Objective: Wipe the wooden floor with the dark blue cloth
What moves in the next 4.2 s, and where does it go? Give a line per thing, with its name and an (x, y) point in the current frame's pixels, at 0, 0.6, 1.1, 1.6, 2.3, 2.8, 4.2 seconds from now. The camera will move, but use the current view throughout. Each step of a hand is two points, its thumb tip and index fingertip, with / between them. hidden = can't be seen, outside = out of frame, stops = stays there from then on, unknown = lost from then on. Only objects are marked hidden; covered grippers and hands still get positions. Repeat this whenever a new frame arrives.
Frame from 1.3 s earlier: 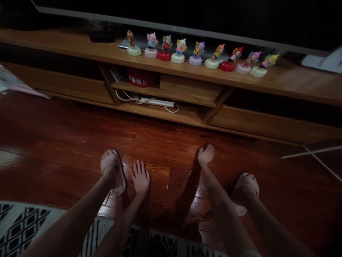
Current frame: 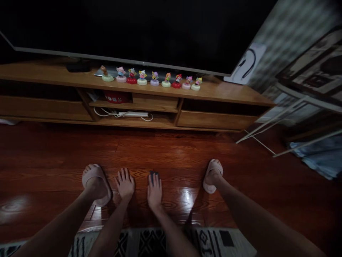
dark blue cloth: (154, 178) (191, 172) (148, 193) (171, 178) (174, 176) (161, 177) (154, 236)
left hand: (107, 175)/(102, 168) (110, 171)/(107, 167) (129, 185)/(125, 176) (131, 187)/(126, 177) unknown
right hand: (149, 186)/(150, 175) (188, 176)/(188, 167) (149, 203)/(143, 195) (166, 184)/(169, 174) (170, 182)/(171, 172) (162, 187)/(159, 178) outside

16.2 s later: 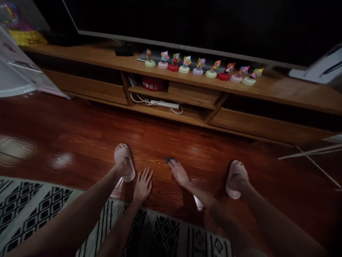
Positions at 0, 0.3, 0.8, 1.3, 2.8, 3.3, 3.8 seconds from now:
dark blue cloth: (172, 163) (215, 165) (178, 179) hidden (187, 174) (188, 158) (169, 178)
right hand: (171, 173)/(173, 164) (196, 167)/(202, 160) (180, 189)/(176, 179) unknown

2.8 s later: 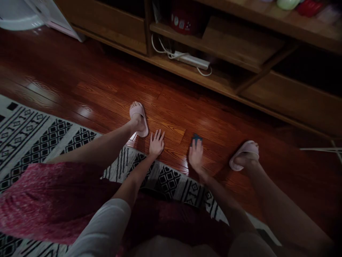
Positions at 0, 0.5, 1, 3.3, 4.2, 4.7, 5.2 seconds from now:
dark blue cloth: (197, 141) (201, 128) (179, 141) (206, 141) (223, 146) (173, 142) (175, 143)
right hand: (190, 148)/(191, 140) (196, 131)/(199, 125) (172, 147)/(171, 138) (194, 143)/(198, 137) (204, 141)/(210, 137) (185, 143)/(188, 135) (201, 146)/(205, 140)

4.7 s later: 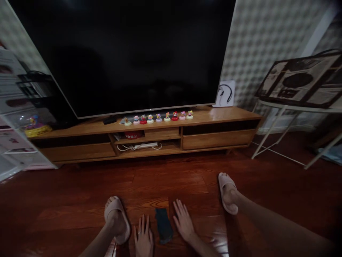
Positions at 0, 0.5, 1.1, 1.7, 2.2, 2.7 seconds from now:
dark blue cloth: (164, 225) (165, 225) (144, 215) (155, 213) (183, 225) hidden
right hand: (175, 217)/(173, 204) (192, 209)/(190, 199) stops

